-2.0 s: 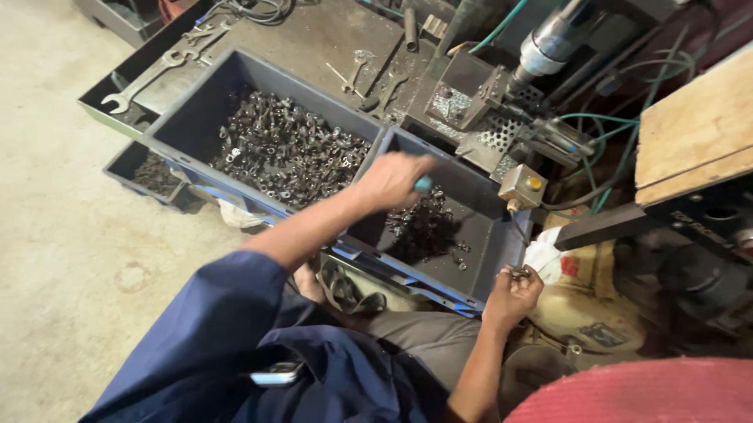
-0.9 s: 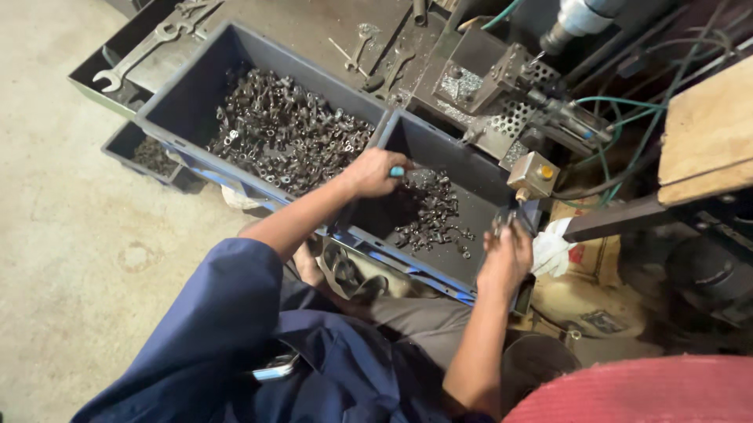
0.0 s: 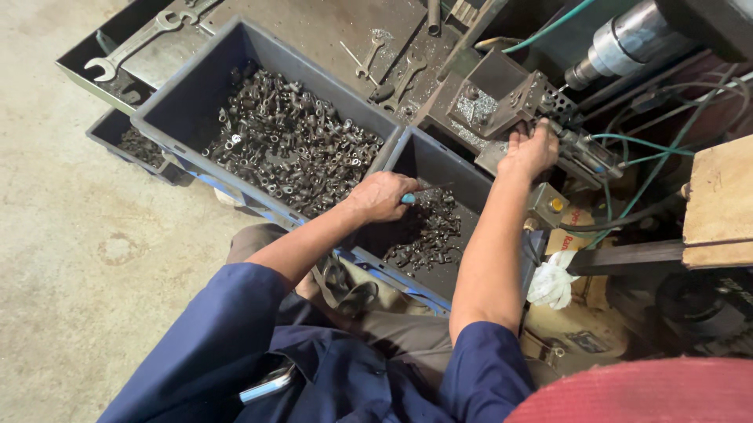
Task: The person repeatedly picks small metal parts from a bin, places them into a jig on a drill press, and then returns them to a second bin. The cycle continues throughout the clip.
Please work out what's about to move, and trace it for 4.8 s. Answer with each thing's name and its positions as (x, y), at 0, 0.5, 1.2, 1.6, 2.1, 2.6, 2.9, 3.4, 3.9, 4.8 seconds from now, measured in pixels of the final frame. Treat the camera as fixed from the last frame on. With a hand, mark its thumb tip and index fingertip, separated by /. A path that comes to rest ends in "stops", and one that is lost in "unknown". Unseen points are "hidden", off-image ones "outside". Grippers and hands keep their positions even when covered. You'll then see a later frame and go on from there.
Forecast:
thin metal file with teal handle: (420, 192) (420, 189) (424, 172) (333, 118) (290, 112) (291, 119) (293, 119) (295, 112) (413, 202) (423, 193)
small metal part with eye: hidden hidden hidden hidden hidden hidden hidden hidden (425, 238) (509, 272)
left hand: (402, 204)/(418, 189) (405, 201)/(423, 185) (411, 187)/(423, 175) (329, 135)/(336, 116) (287, 142)/(283, 145) (286, 157)/(283, 153) (285, 157)/(283, 154) (309, 156)/(304, 145) (417, 252)/(420, 242) (403, 208)/(420, 191)
right hand: (549, 110)/(550, 109) (531, 167)/(553, 155) (491, 236)/(540, 219) (493, 269)/(554, 270) (496, 275)/(550, 273) (492, 279)/(533, 271) (472, 267)/(513, 254) (476, 273)/(498, 262) (437, 243)/(422, 229) (499, 270)/(508, 264)

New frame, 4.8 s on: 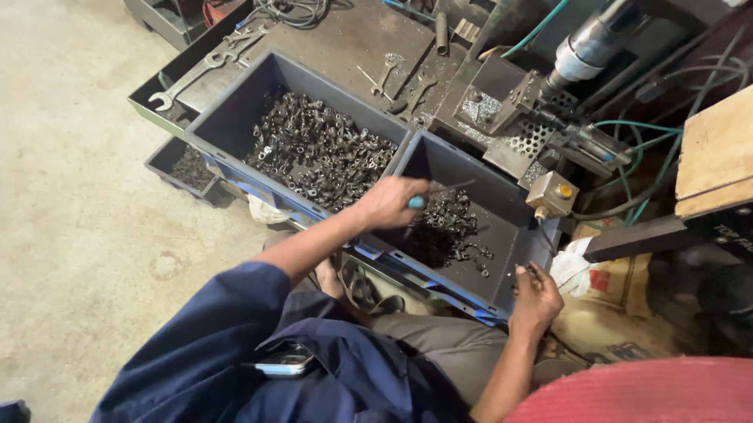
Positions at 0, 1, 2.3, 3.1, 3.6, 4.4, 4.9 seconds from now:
thin metal file with teal handle: (435, 193) (495, 127) (544, 104) (424, 206) (425, 204) (425, 199) (434, 193)
small metal part with eye: (531, 273) (528, 266) (526, 265) (533, 144) (541, 124) hidden hidden
left hand: (417, 207)/(432, 191) (490, 135)/(503, 127) (525, 114)/(525, 113) (410, 214)/(427, 202) (413, 215)/(428, 201) (415, 210)/(429, 196) (417, 210)/(432, 193)
right hand: (520, 271)/(530, 265) (532, 282)/(540, 271) (527, 277)/(534, 272) (540, 143)/(546, 141) (554, 113)/(557, 112) (551, 196)/(574, 175) (604, 240)/(653, 242)

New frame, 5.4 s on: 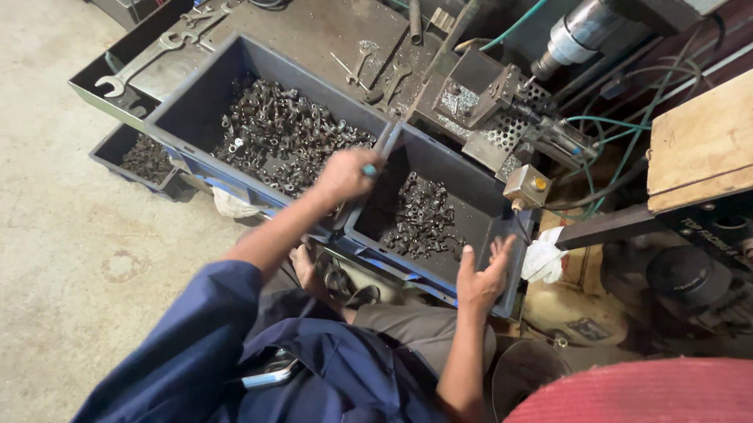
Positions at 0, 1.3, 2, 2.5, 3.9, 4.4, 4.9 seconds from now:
thin metal file with teal handle: (375, 159) (265, 110) (268, 93) (252, 97) (432, 201) (486, 122) (524, 98)
small metal part with eye: hidden hidden hidden hidden (444, 227) (479, 248) (463, 245)
left hand: (375, 172)/(382, 163) (267, 132)/(263, 139) (268, 127)/(266, 132) (261, 119)/(258, 125) (435, 230)/(428, 221) (471, 130)/(480, 119) (506, 94)/(506, 94)
right hand: (469, 249)/(517, 235) (468, 259)/(505, 250) (466, 259)/(490, 247) (464, 259)/(484, 249) (444, 229)/(445, 217) (467, 255)/(482, 245) (464, 255)/(467, 250)

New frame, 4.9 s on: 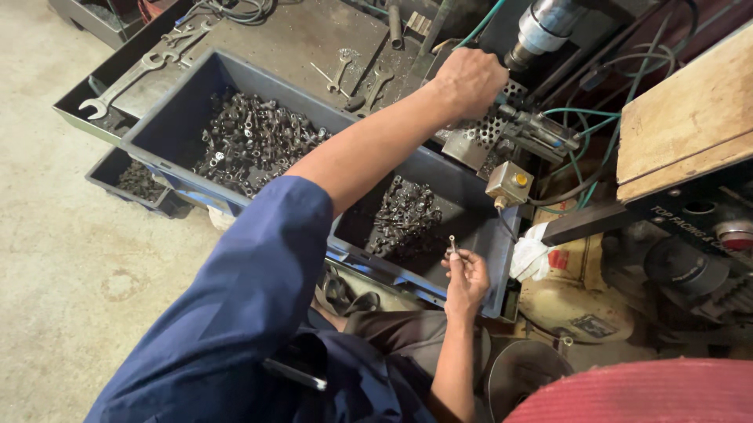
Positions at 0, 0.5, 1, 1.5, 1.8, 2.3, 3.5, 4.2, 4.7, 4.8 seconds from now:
thin metal file with teal handle: (500, 94) (470, 112) (392, 205) (394, 205) (396, 201) (349, 151) (279, 141) (294, 128) (416, 206) (413, 201)
small metal part with eye: (453, 246) (457, 246) (483, 141) (491, 116) hidden hidden hidden hidden hidden hidden
small metal part with eye: hidden hidden hidden hidden hidden hidden hidden (321, 168) (421, 242) (424, 253)
left hand: (482, 91)/(482, 91) (461, 128)/(462, 125) (379, 218)/(391, 204) (381, 218)/(395, 202) (383, 214)/(396, 199) (354, 154)/(356, 145) (278, 174)/(276, 173) (322, 173)/(316, 164) (411, 255)/(419, 234) (405, 246)/(411, 229)
right hand: (455, 255)/(458, 251) (462, 256)/(465, 250) (490, 140)/(493, 136) (497, 106)/(504, 101) (497, 154)/(512, 137) (501, 197)/(531, 176) (481, 258)/(512, 246) (440, 255)/(450, 239) (430, 244)/(426, 236) (440, 249)/(434, 241)

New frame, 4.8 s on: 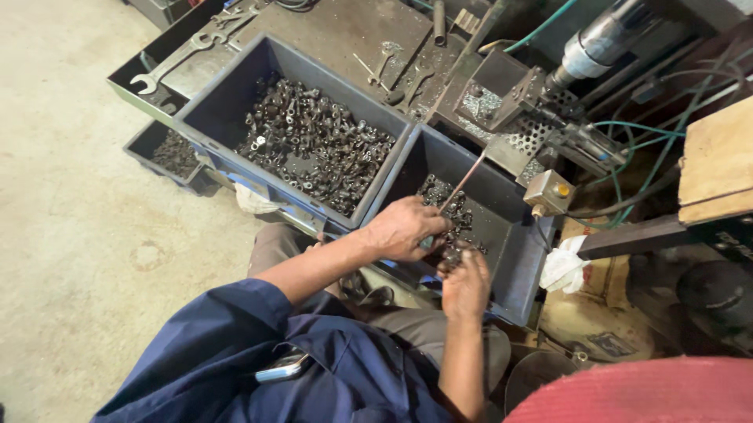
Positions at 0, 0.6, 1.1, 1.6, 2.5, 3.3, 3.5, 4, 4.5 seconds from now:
thin metal file with teal handle: (448, 202) (432, 204) (436, 185) (534, 107) (428, 187) (432, 188) (433, 188) (432, 186) (374, 131)
small metal part with eye: (452, 255) (495, 272) (535, 271) (521, 271) (526, 171) (539, 126) (536, 121) hidden hidden
left hand: (435, 246)/(444, 229) (406, 232)/(430, 195) (426, 195)/(437, 182) (520, 98)/(516, 99) (413, 202)/(427, 187) (416, 200)/(432, 186) (416, 198)/(432, 184) (420, 196)/(433, 183) (377, 139)/(380, 123)
right hand: (468, 252)/(463, 244) (504, 264)/(503, 260) (522, 273)/(534, 269) (510, 274)/(525, 273) (531, 177)/(537, 172) (554, 117)/(547, 113) (551, 110)/(547, 106) (558, 189)/(569, 178) (514, 241)/(547, 227)

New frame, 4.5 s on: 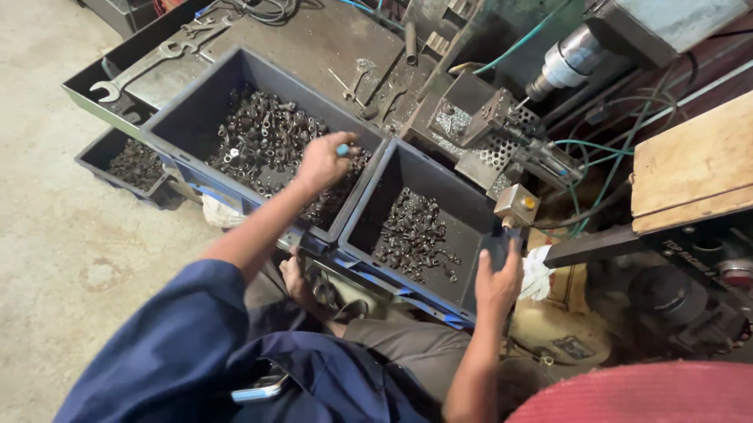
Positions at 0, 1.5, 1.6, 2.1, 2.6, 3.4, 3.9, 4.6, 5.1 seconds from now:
thin metal file with teal handle: (349, 146) (288, 143) (287, 141) (371, 189) (399, 193) (390, 216) (468, 129) (511, 129) (400, 197)
small metal part with eye: hidden hidden hidden (389, 225) (449, 255) (514, 273) (507, 273) (502, 273) (495, 240)
left hand: (352, 153)/(355, 138) (280, 185)/(278, 183) (281, 185)/(278, 179) (386, 217)/(386, 217) (398, 232)/(405, 195) (375, 228)/(393, 211) (454, 139)/(469, 129) (496, 128)/(496, 127) (389, 201)/(397, 194)
right hand: (484, 251)/(514, 237) (465, 272)/(481, 258) (457, 275)/(471, 264) (403, 250)/(420, 229) (444, 257)/(453, 250) (508, 279)/(518, 280) (502, 280)/(509, 281) (498, 282)/(506, 282) (499, 247)/(504, 242)

